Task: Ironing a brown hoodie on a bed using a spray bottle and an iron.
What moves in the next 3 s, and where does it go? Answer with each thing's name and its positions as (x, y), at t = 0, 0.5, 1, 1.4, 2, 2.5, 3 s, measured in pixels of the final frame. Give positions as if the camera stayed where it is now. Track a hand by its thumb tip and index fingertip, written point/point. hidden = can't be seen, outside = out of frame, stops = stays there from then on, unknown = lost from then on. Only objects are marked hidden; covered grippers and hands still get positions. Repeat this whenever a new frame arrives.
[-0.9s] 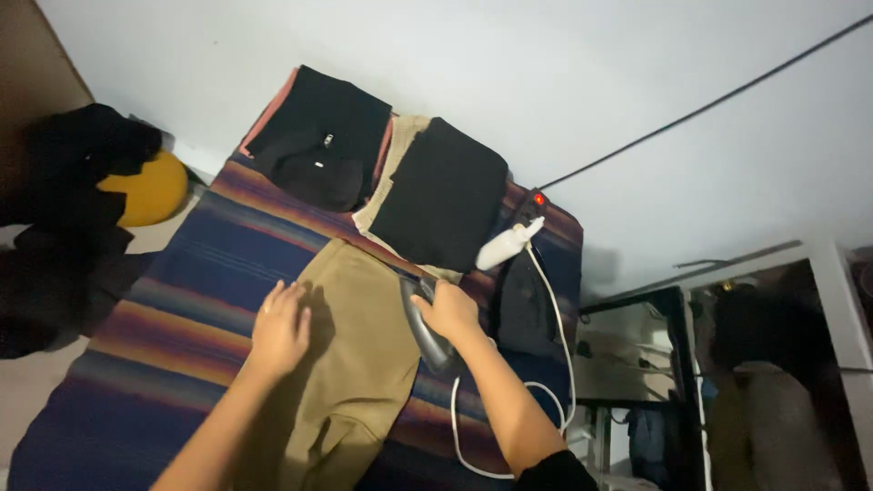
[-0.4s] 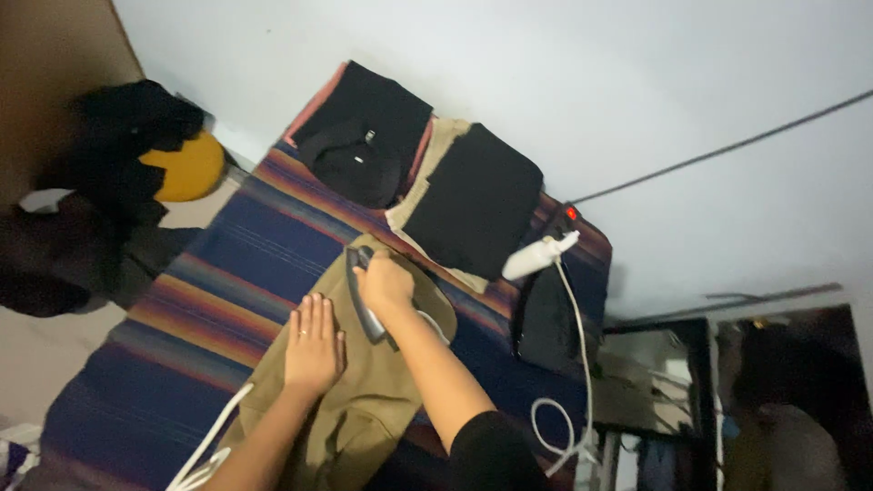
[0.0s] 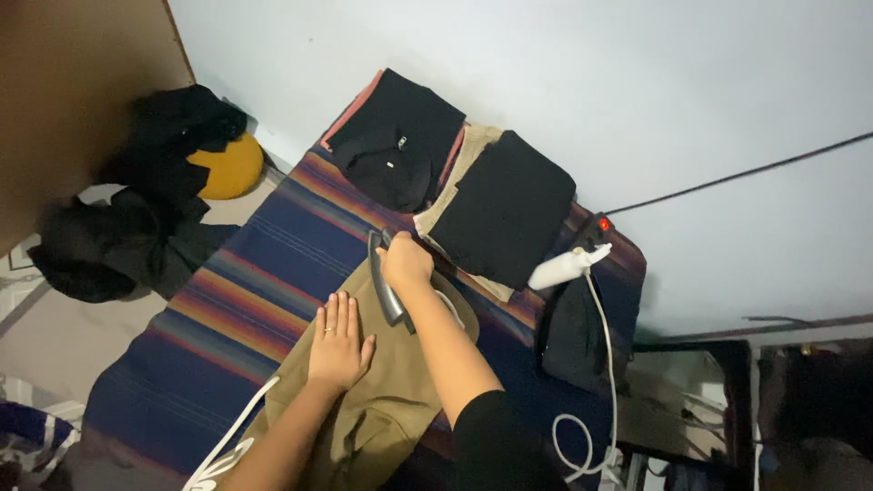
grey electric iron: (390, 280) (412, 304) (404, 287) (411, 318) (464, 323) (439, 353) (434, 367)
left hand: (372, 336)/(349, 298) (369, 337)/(345, 298) (368, 335)/(346, 296) (367, 336)/(346, 297) (417, 444)/(410, 419) (408, 458)/(419, 428) (411, 463)/(424, 429)
right hand: (378, 250)/(403, 246) (406, 279)/(432, 276) (395, 260)/(421, 253) (399, 300)/(421, 292) (449, 312)/(473, 301) (431, 363)/(442, 340) (432, 381)/(441, 357)

